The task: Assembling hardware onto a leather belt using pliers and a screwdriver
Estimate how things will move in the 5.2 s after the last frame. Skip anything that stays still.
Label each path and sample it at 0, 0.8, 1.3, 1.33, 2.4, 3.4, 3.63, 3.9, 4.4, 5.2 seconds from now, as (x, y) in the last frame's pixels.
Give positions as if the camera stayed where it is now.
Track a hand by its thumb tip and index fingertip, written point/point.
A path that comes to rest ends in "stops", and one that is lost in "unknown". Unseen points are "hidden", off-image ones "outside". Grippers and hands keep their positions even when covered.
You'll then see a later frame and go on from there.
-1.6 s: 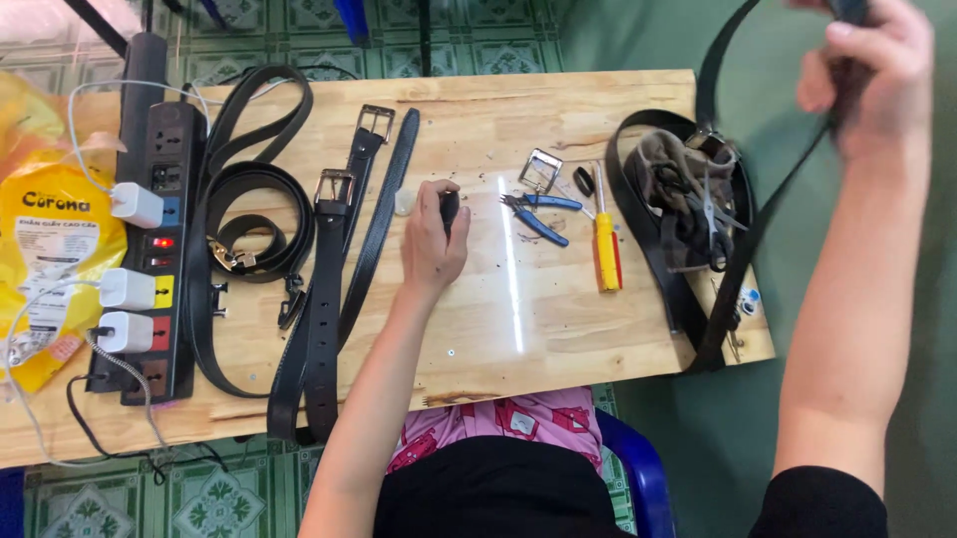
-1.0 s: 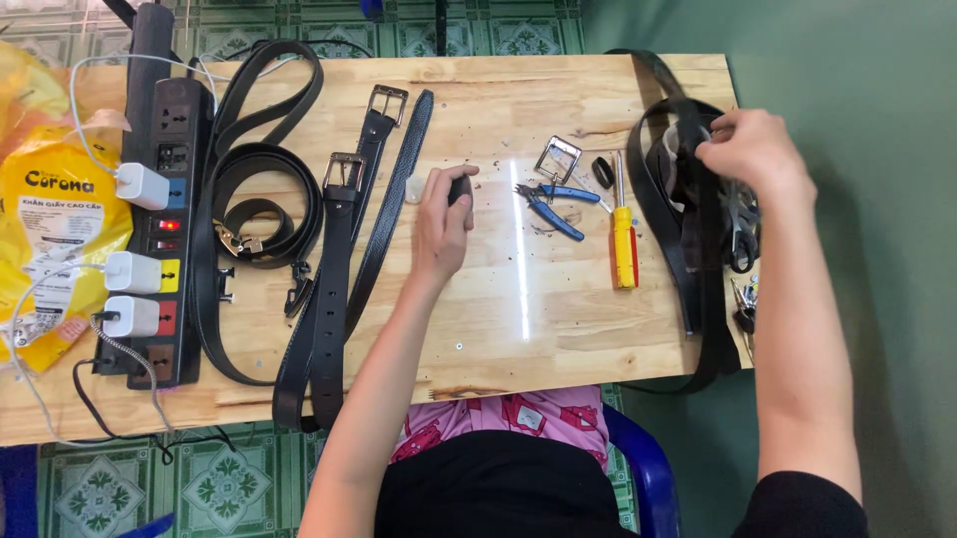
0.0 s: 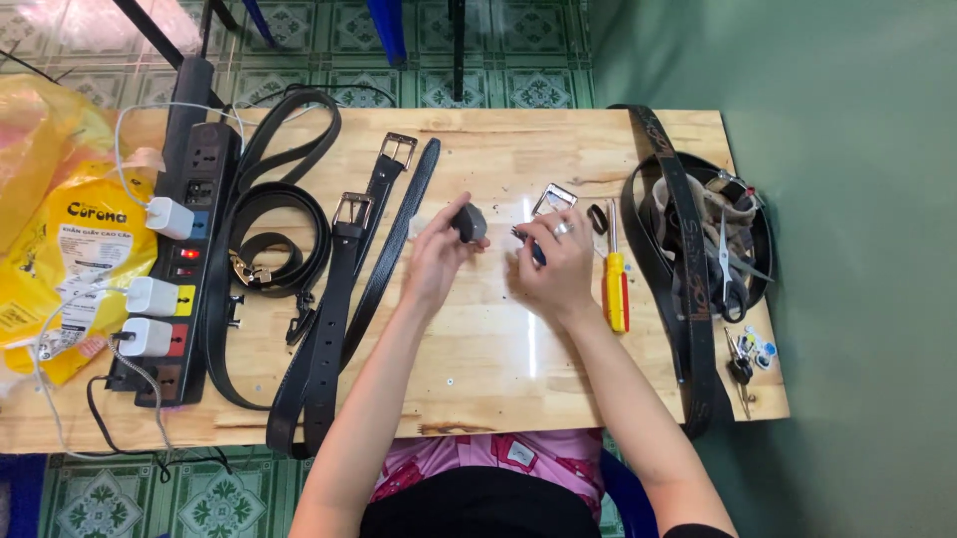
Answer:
small oval black leather piece with holes: (470, 223) (517, 227) (509, 220) (508, 222) (513, 233) (515, 232) (516, 234) (513, 237) (510, 237) (504, 231)
left hand: (457, 230)/(467, 199) (501, 230)/(499, 210) (500, 228)/(494, 210) (499, 228)/(494, 210) (509, 231)/(509, 224) (507, 234)/(507, 224) (508, 236)/(508, 222) (508, 231)/(506, 228) (505, 229)/(505, 228) (502, 225)/(504, 229)
right hand: (531, 238)/(520, 233) (514, 226)/(521, 219) (513, 216)/(512, 209) (513, 216)/(512, 209) (514, 230)/(514, 225) (520, 230)/(521, 223) (520, 230)/(523, 224) (518, 230)/(519, 226) (517, 235)/(517, 228) (525, 229)/(523, 228)

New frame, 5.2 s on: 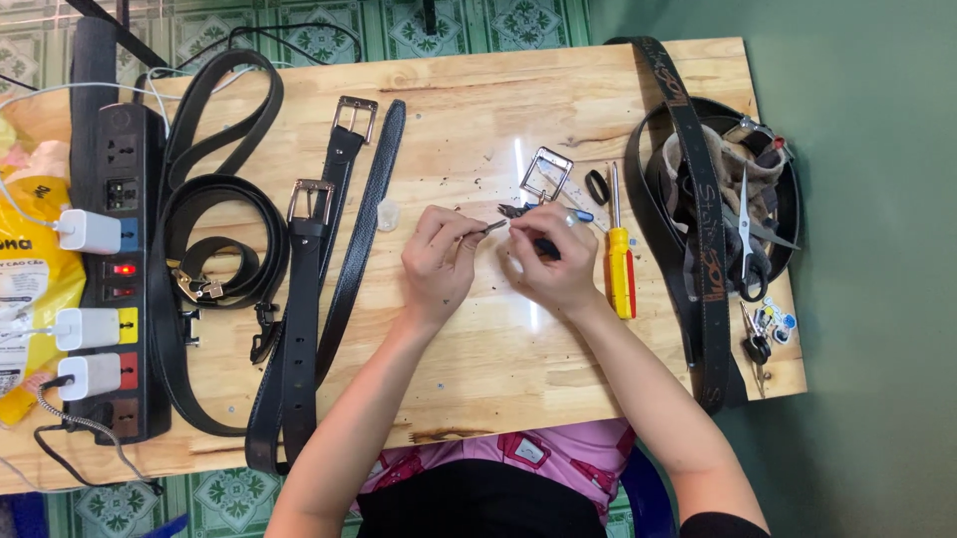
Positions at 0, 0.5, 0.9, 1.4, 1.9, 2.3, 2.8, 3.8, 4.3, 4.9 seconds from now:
small oval black leather piece with holes: (484, 230) (493, 232) (495, 232) (495, 233) (499, 235) (503, 235) (494, 232) (500, 239) (492, 233) (486, 237)
left hand: (482, 222)/(484, 228) (487, 230)/(499, 239) (488, 233)/(503, 243) (488, 230)/(497, 240) (490, 233)/(505, 242) (498, 233)/(508, 241) (489, 233)/(495, 239) (490, 239)/(507, 251) (481, 231)/(489, 239) (477, 221)/(478, 208)
right hand: (510, 227)/(508, 225) (508, 235)/(507, 238) (513, 237)/(509, 244) (522, 232)/(520, 236) (516, 236)/(513, 243) (517, 241)/(517, 246) (513, 237)/(515, 244) (508, 246)/(520, 253) (531, 228)/(541, 235) (496, 249)/(496, 253)

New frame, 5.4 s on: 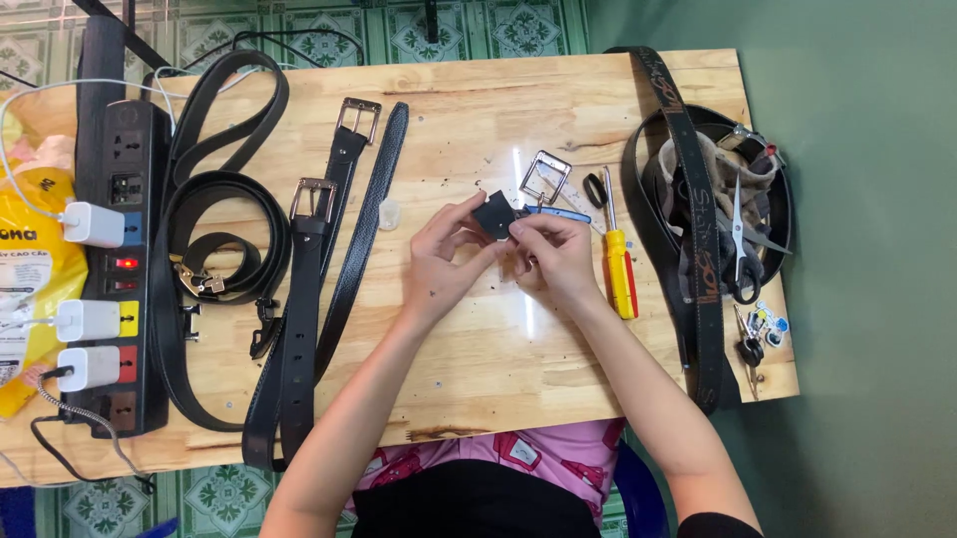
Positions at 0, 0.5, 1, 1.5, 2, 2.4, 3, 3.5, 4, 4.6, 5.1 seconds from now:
small oval black leather piece with holes: (495, 217) (497, 222) (502, 220) (488, 241) (489, 216) (470, 205) (490, 211) (488, 218) (492, 222) stops
left hand: (508, 244)/(482, 189) (509, 246)/(484, 198) (503, 244)/(482, 199) (476, 226)/(470, 213) (496, 234)/(485, 201) (468, 216)/(463, 183) (505, 241)/(486, 190) (503, 245)/(491, 191) (497, 245)/(503, 212) (488, 251)/(500, 220) (485, 255)/(503, 231)
right hand: (514, 229)/(507, 232) (518, 232)/(509, 236) (510, 236)/(500, 246) (508, 241)/(494, 246) (495, 245)/(493, 253) (537, 209)/(530, 221) (508, 231)/(505, 225) (503, 232)/(501, 232) (507, 224)/(508, 215) (516, 225)/(514, 225) (506, 227)/(507, 225)

